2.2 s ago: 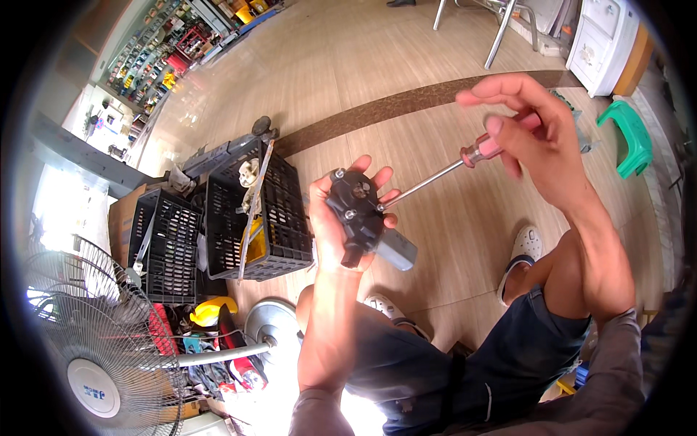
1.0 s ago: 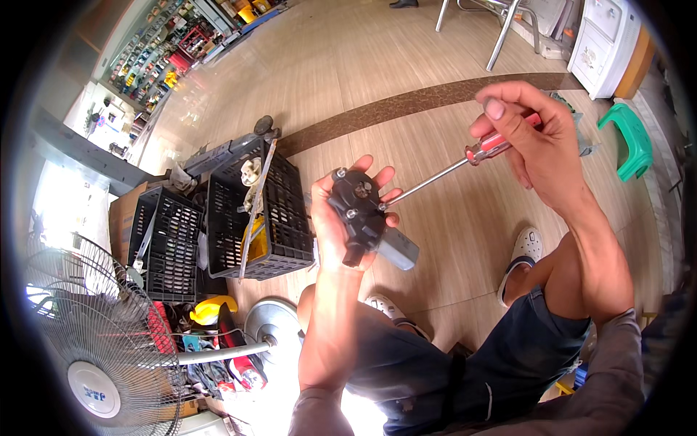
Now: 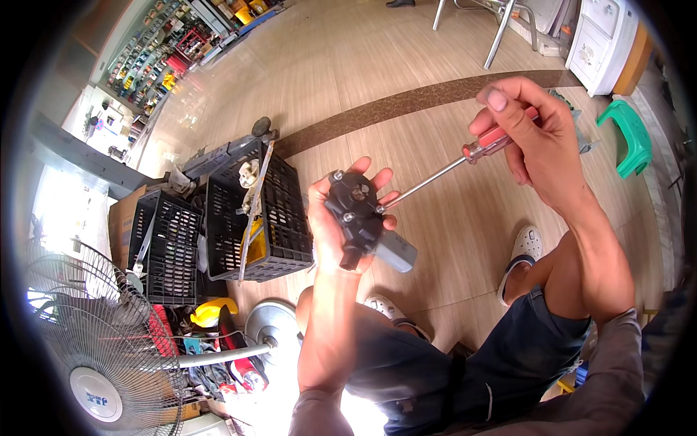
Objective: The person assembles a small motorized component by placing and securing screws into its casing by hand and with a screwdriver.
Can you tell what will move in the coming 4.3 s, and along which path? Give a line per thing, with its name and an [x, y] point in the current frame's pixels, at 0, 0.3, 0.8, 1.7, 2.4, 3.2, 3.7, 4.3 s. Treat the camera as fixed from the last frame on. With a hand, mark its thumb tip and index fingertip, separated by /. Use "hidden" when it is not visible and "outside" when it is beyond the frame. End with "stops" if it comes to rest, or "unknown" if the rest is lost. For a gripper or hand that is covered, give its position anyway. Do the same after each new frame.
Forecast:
black motor assembly with grey housing: [362, 220] [361, 221] [360, 220] [391, 227] [391, 225] [388, 224] [391, 221] [382, 235]
red-handled screwdriver: [475, 150] [474, 151] [484, 133] hidden [441, 211] hidden hidden [434, 220]
small silver screw: [380, 208] [380, 209] [378, 208] [406, 214] [413, 218] [409, 217] [414, 214] hidden
small silver screw: [338, 175] [336, 176] [334, 175] [376, 182] [374, 179] [371, 180] [372, 173] [364, 179]
small silver screw: [347, 217] [347, 217] [345, 216] [383, 227] [382, 223] [378, 223] [379, 217] [370, 230]
left hand: [325, 177]/[367, 161] [323, 178]/[366, 161] [324, 178]/[367, 162] [360, 178]/[397, 160] [358, 176]/[399, 161] [357, 176]/[398, 161] [360, 172]/[404, 172] [349, 171]/[407, 184]
right hand: [495, 106]/[479, 98] [493, 105]/[481, 95] [508, 83]/[492, 76] [416, 213]/[427, 219] [423, 220]/[421, 212] [420, 221]/[418, 213] [426, 215]/[423, 214] [423, 223]/[416, 223]

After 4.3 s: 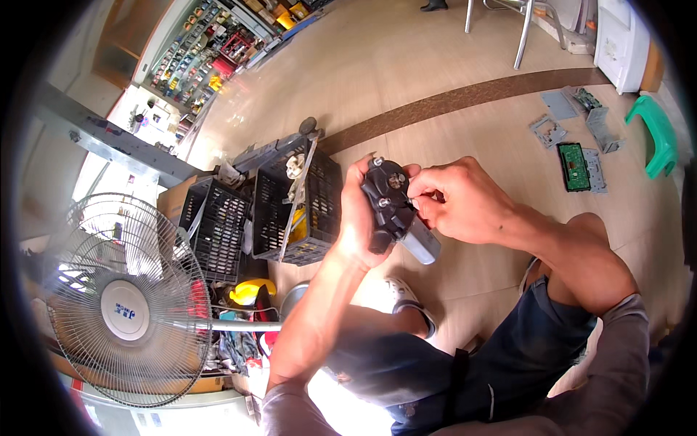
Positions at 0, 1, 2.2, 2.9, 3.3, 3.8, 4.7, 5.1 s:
black motor assembly with grey housing: [392, 207] [407, 217] [410, 209] [411, 209] [409, 209] [405, 206] [399, 199] [398, 198]
red-handled screwdriver: [435, 196] [446, 164] [447, 161] [450, 156] [448, 164] [450, 158] [441, 182] [439, 181]
small silver screw: [378, 161] [407, 172] [410, 165] [411, 165] [409, 167] [407, 166] [399, 157] [398, 158]
small silver screw: [382, 203] [410, 220] [414, 210] [415, 210] [413, 210] [410, 208] [402, 188] [401, 189]
left hand: [366, 155]/[414, 166] [394, 169]/[424, 184] [397, 163]/[426, 177] [393, 159]/[427, 177] [390, 159]/[425, 177] [389, 158]/[423, 171] [382, 150]/[412, 156] [381, 150]/[412, 155]
right hand: [425, 198]/[420, 198] [414, 166]/[437, 182] [421, 167]/[421, 162] [418, 163]/[424, 163] [421, 179]/[421, 169] [416, 163]/[425, 163] [412, 191]/[415, 189] [411, 192]/[413, 185]

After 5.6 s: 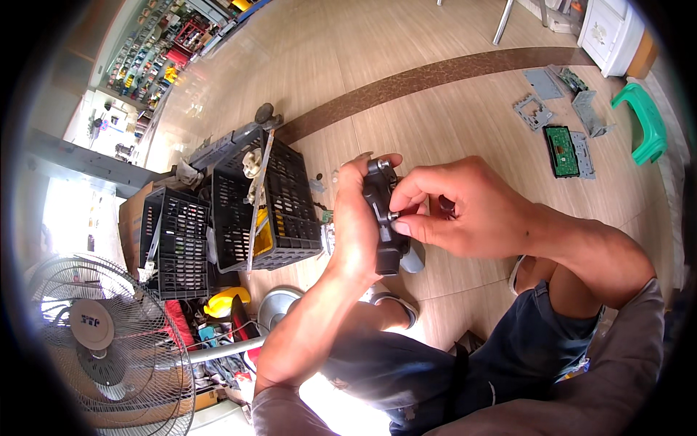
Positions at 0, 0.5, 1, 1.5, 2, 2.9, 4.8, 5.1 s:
black motor assembly with grey housing: [384, 218] [383, 218] [383, 219] [383, 219] [380, 220] [406, 227] [413, 212] [418, 215]
red-handled screwdriver: [444, 205] [443, 206] [439, 210] [439, 212] [436, 215] hidden [468, 208] [479, 217]
small silver screw: [383, 165] [383, 164] [382, 165] [382, 166] [378, 166] hidden [406, 158] [408, 158]
small silver screw: [393, 216] [392, 217] [391, 217] [391, 218] [388, 217] hidden [419, 212] [424, 218]
left hand: [359, 157]/[400, 160] [357, 155]/[399, 159] [356, 157]/[399, 160] [358, 158]/[402, 162] [355, 157]/[397, 161] [365, 170]/[400, 169] [386, 151]/[430, 155] [384, 152]/[429, 155]
right hand: [401, 224]/[402, 209] [400, 223]/[405, 214] [407, 227]/[405, 216] [405, 228]/[406, 216] [402, 227]/[402, 217] [409, 217]/[428, 223] [427, 216]/[425, 203] [433, 225]/[425, 209]

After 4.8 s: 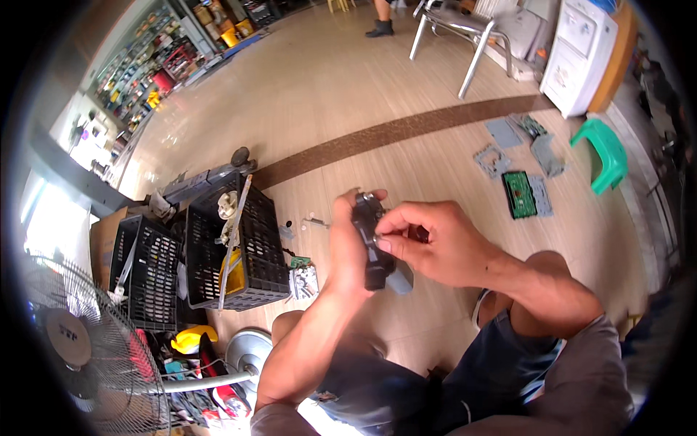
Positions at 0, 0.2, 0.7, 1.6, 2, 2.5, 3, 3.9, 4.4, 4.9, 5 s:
black motor assembly with grey housing: [374, 242] [377, 244] [377, 254] [366, 260] stops
red-handled screwdriver: [419, 233] [428, 238] [427, 250] [415, 254] [422, 252] [421, 258] stops
small silver screw: [367, 196] [369, 196] [369, 206] [359, 212] [355, 211] [357, 214] stops
small silver screw: [378, 239] [382, 242] hidden hidden [367, 258] [370, 259] [368, 258] [371, 263] stops
left hand: [350, 190]/[387, 194] [349, 190]/[387, 193] [352, 199]/[389, 200] [339, 203]/[380, 204] [338, 206]/[378, 206] [342, 208]/[386, 207] [337, 205]/[377, 207] [339, 207]/[376, 208] [343, 208]/[384, 208] [342, 208]/[387, 208] [342, 208]/[381, 208]
right hand: [385, 242]/[383, 232] [390, 248]/[383, 235] [396, 256]/[399, 248] [376, 264]/[386, 256] [384, 258]/[385, 250] [389, 257]/[383, 252] [384, 262]/[377, 252] [382, 268]/[385, 260] [381, 261]/[399, 262] [384, 266]/[390, 258] [385, 268]/[391, 261]

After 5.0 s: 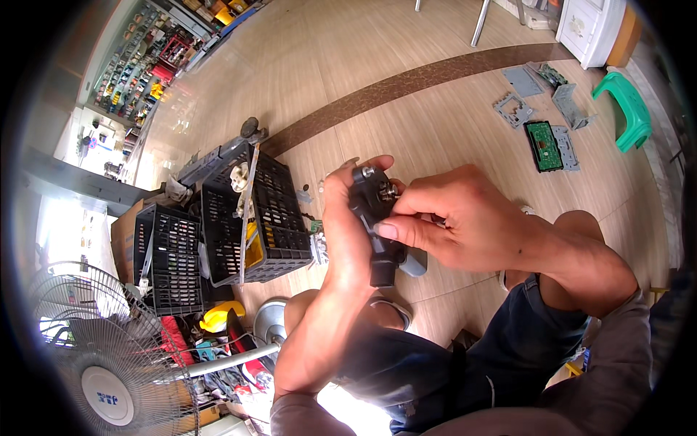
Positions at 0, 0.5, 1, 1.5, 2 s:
black motor assembly with grey housing: [378, 227] [387, 230] [397, 233] stops
red-handled screwdriver: [437, 219] [457, 177] [452, 176] stops
small silver screw: [367, 171] [378, 176] [393, 179] stops
small silver screw: [384, 227] [393, 231] [404, 235] stops
left hand: [345, 165]/[392, 161] [356, 167]/[400, 169] [367, 169]/[408, 176] [362, 166]/[408, 178] [362, 169]/[405, 171]
right hand: [399, 231]/[406, 222] [406, 188]/[398, 166] [408, 184]/[402, 177] [404, 169]/[413, 189] [402, 185]/[400, 192]

